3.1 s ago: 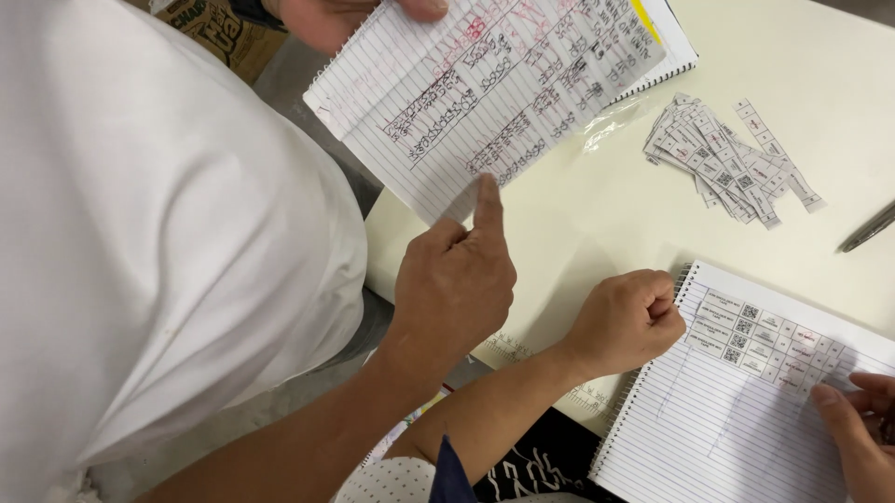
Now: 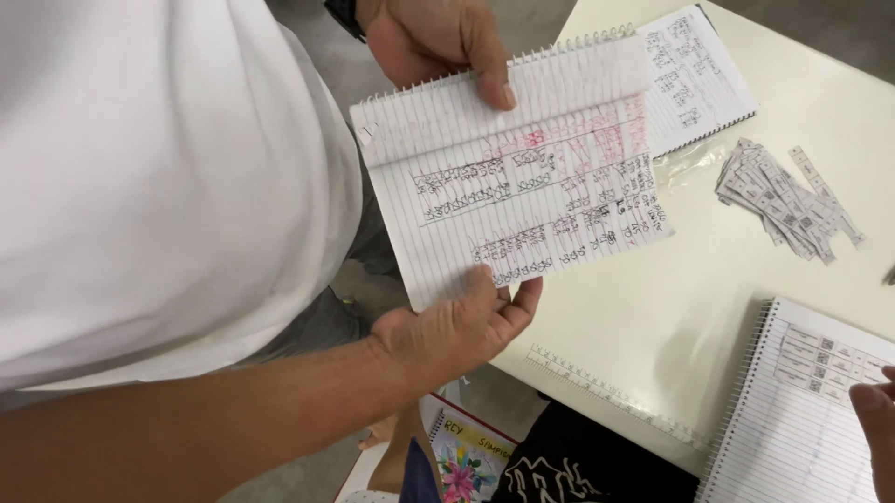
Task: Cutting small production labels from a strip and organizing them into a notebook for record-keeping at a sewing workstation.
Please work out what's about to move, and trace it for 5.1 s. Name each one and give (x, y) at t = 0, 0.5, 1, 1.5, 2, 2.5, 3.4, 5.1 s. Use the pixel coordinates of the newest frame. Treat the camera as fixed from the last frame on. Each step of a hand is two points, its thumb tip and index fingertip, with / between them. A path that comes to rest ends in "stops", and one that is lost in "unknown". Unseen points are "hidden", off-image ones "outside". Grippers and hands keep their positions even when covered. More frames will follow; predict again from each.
spiral notebook with floral cover: (468, 458) (468, 458) (468, 458) (468, 458) (468, 458) (468, 458) (468, 458) outside
black thread snips with yellow band: hidden hidden hidden (624, 407) (590, 419) (586, 421) (586, 419) hidden
left hand: (475, 274)/(495, 263) (530, 264)/(547, 270) (550, 268)/(550, 259) (516, 271)/(613, 261) (531, 281)/(596, 262) (513, 272)/(582, 267) (500, 240)/(572, 237) (432, 493)/(421, 486)

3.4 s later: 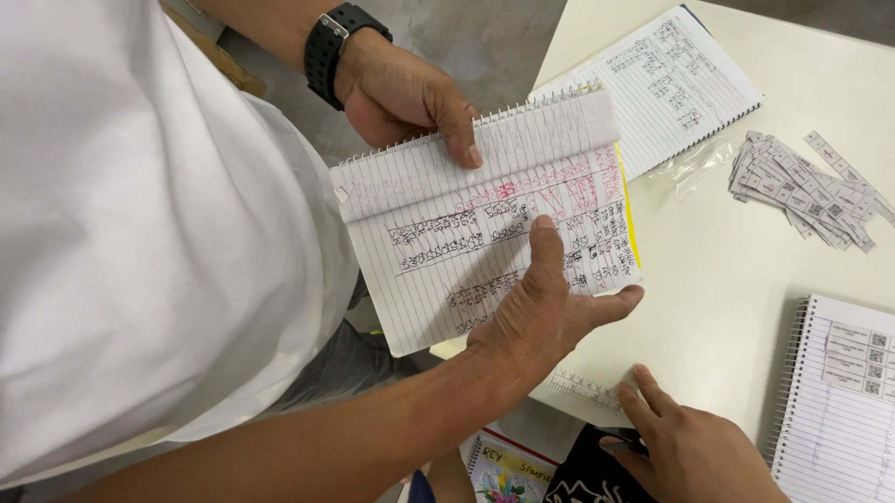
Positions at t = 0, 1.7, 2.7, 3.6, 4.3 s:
spiral notebook with floral cover: (510, 472) outside (742, 411) (677, 378) (592, 291)
black thread snips with yellow band: (622, 439) hidden (783, 442) outside (771, 275)
left hand: (504, 271)/(576, 258) outside (782, 467)/(749, 399) (552, 341)/(570, 349) (387, 378)/(383, 381)

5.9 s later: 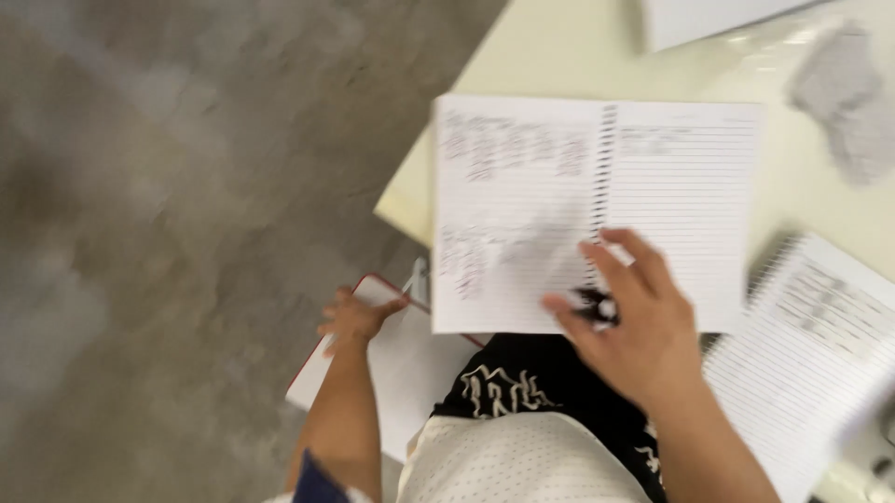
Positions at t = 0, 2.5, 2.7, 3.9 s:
black thread snips with yellow band: (597, 306) outside (703, 161) hidden
left hand: (407, 300)/(344, 295) (315, 375)/(302, 343) (250, 372)/(253, 331) outside
right hand: (545, 306)/(583, 249) (874, 133)/outside (638, 171)/(689, 153) outside

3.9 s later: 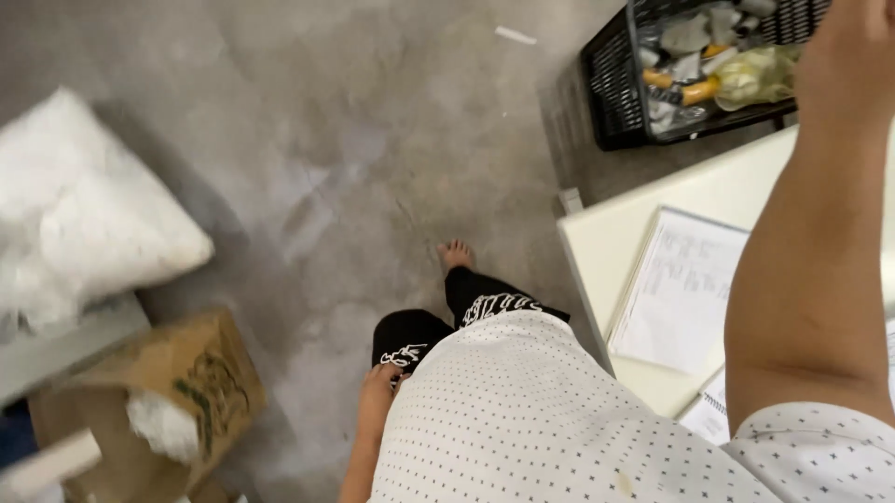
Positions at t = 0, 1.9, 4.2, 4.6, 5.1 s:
small white label strip: (515, 35) (563, 24) hidden hidden hidden
left hand: (408, 382)/(403, 376) (505, 55)/(504, 56) (736, 242)/(763, 217) (467, 370)/(454, 359) (491, 412)/(484, 403)
right hand: outside/(832, 6) (552, 104)/(569, 118) unknown

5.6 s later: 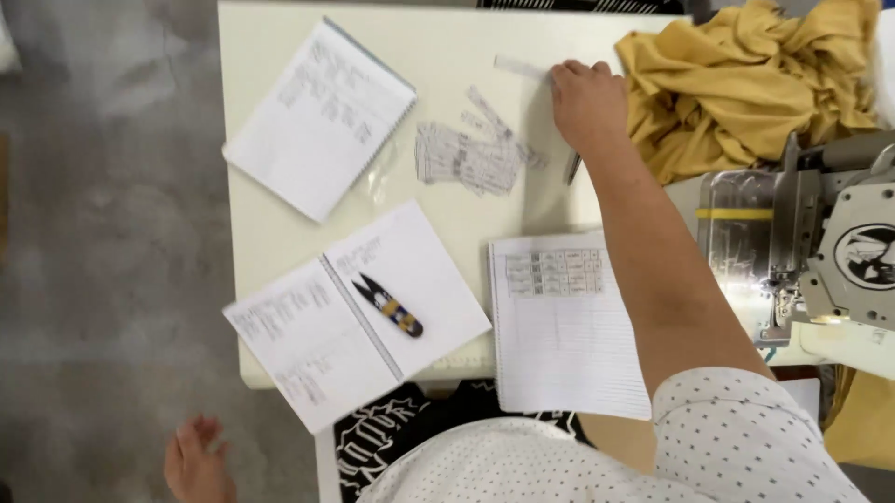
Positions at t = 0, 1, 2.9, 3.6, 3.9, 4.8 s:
folded-back spiral notebook with dark blue cover: (320, 120) (320, 120) (320, 120) (320, 120) (320, 120) (337, 104)
small white label strip: (523, 68) (546, 139) hidden (546, 161) stops
left hand: (182, 429)/(201, 420) (345, 464)/(340, 452) (562, 178)/(538, 141) (416, 267)/(393, 243) (279, 352)/(232, 352) (344, 187)/(302, 145)
right hand: (559, 85)/(560, 82) (564, 153)/(554, 140) outside unknown

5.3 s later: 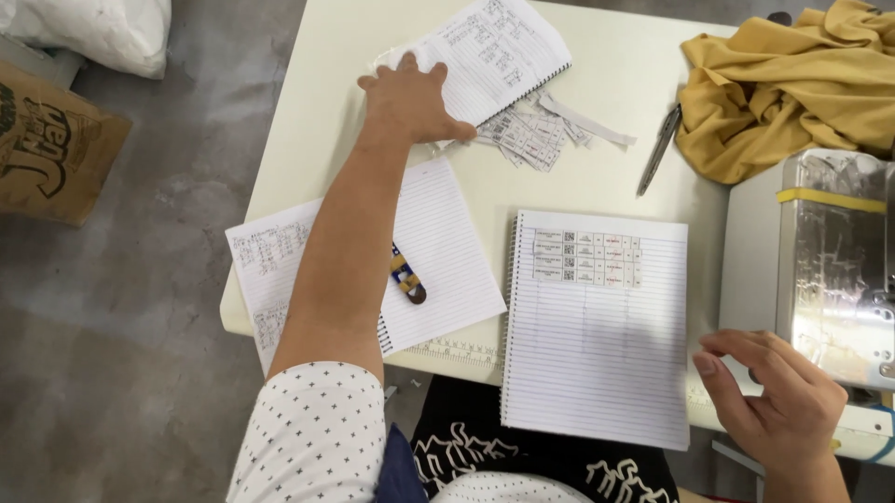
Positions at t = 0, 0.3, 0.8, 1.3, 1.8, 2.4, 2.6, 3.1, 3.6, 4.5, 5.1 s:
black thread snips with yellow band: (404, 272) (404, 272) (404, 272) (404, 272) (421, 266) (453, 275) (449, 282) (445, 288) (444, 289) (392, 313) (343, 329)
folded-back spiral notebook with dark blue cover: (475, 67) (488, 81) (488, 81) (488, 81) (488, 81) (488, 81) (488, 81) hidden hidden hidden hidden
left hand: (473, 137)/(438, 77) (376, 172)/(358, 130) (388, 327)/(350, 298) (289, 445)/(278, 461) (286, 439)/(297, 453) (289, 442)/(300, 454) (289, 442)/(299, 455) (287, 443)/(299, 456) (288, 443)/(297, 456) (290, 438)/(300, 452) (293, 440)/(304, 452)
right hand: (701, 353)/(711, 349) (757, 412)/(761, 392) (760, 415)/(758, 410) (411, 273)/(417, 251) (418, 276)/(432, 261) (436, 271)/(442, 272) (439, 278)/(440, 281) (427, 303)/(440, 262) (431, 298)/(436, 253) (376, 320)/(377, 280) (329, 364)/(329, 296)

